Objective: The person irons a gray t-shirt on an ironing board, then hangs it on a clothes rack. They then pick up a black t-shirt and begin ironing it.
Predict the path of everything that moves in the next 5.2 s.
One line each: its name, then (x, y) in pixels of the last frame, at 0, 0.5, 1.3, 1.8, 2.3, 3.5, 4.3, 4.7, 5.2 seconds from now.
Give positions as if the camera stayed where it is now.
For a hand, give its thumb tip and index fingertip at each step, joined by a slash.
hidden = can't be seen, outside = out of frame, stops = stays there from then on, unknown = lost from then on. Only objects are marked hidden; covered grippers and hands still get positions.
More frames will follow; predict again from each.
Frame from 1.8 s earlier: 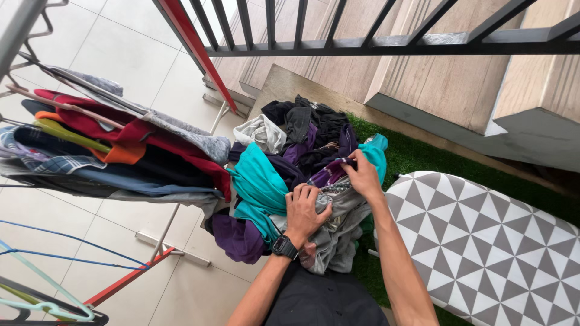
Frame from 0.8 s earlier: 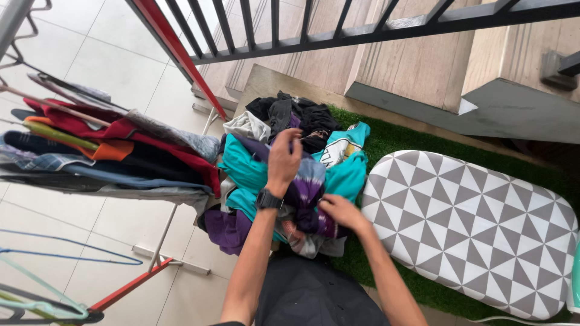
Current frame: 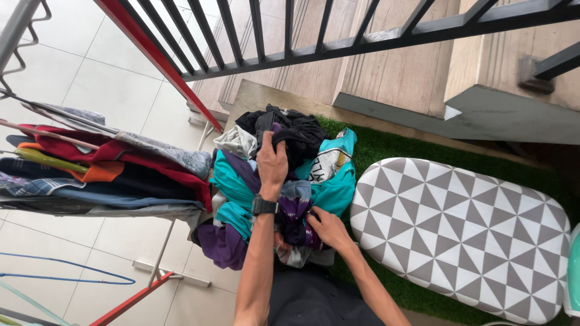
black t-shirt with cappuccino print: (297, 140) (471, 279) (528, 259) (479, 256) outside outside outside (505, 246) (436, 211)
left hand: (281, 138)/(277, 135) (303, 163)/(301, 153) (431, 248)/(426, 225) (414, 241)/(409, 244) (458, 244)/(451, 237) (461, 276)/(446, 250) outside (353, 241)/(341, 231) (320, 223)/(306, 216)
right hand: (310, 217)/(313, 209) (331, 228)/(331, 196) (466, 239)/(455, 222) (490, 283)/(492, 278) (465, 261)/(470, 234) (559, 208)/(570, 203) unknown

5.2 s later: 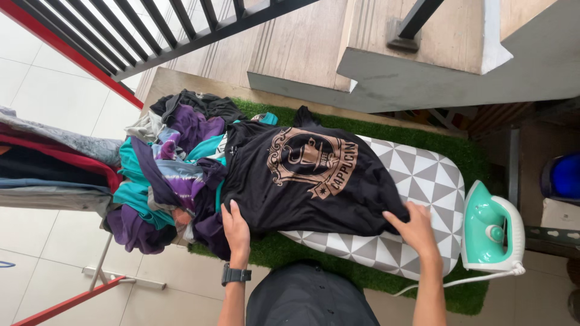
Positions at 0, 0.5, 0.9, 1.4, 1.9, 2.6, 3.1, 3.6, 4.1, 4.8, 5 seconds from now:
black t-shirt with cappuccino print: (310, 177) (370, 202) (339, 201) (359, 199) (353, 187) (346, 187) (351, 186) (342, 191) (347, 192) (352, 191) (359, 194)
teal and white iron: (492, 230) (492, 230) (492, 230) (492, 230) (492, 230) (492, 230) (492, 230) (492, 230) (492, 230) (485, 226) (480, 226)
left hand: (232, 202)/(226, 199) (253, 228)/(253, 220) (259, 226)/(247, 217) (298, 130)/(290, 130) (260, 102)/(253, 105) (252, 136)/(246, 135) (244, 182)/(236, 183) (261, 226)/(255, 219) (274, 237)/(267, 238) (276, 259)/(273, 253) (283, 268)/(275, 262)
right hand: (390, 212)/(406, 207) (508, 226)/(524, 222) (434, 244)/(453, 238) (475, 175)/(472, 178) (449, 115)/(452, 116) (426, 153)/(433, 146) (351, 250)/(361, 241) (439, 260)/(447, 261) (475, 274)/(483, 278) (486, 234)/(500, 233) (493, 221)/(490, 218)

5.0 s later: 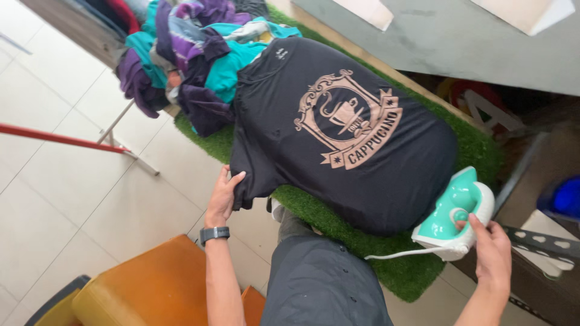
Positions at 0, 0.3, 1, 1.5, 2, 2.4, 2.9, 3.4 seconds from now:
black t-shirt with cappuccino print: (344, 136) (344, 135) (343, 136) (337, 121) stops
teal and white iron: (455, 214) (458, 225) (421, 236) (330, 180) (269, 136) (301, 122) (312, 125) (323, 117)
left hand: (241, 174)/(238, 168) (221, 175)/(222, 176) (283, 102)/(270, 86) (265, 106)/(259, 101) (250, 116)/(246, 113) (243, 113)/(238, 114) (296, 98)/(303, 88) (309, 92)/(308, 86)
right hand: (472, 217)/(472, 216) (474, 224)/(476, 221) (437, 250)/(444, 237) (330, 180)/(335, 185) (265, 127)/(276, 134) (305, 110)/(310, 127) (317, 112)/(320, 130) (329, 101)/(330, 118)

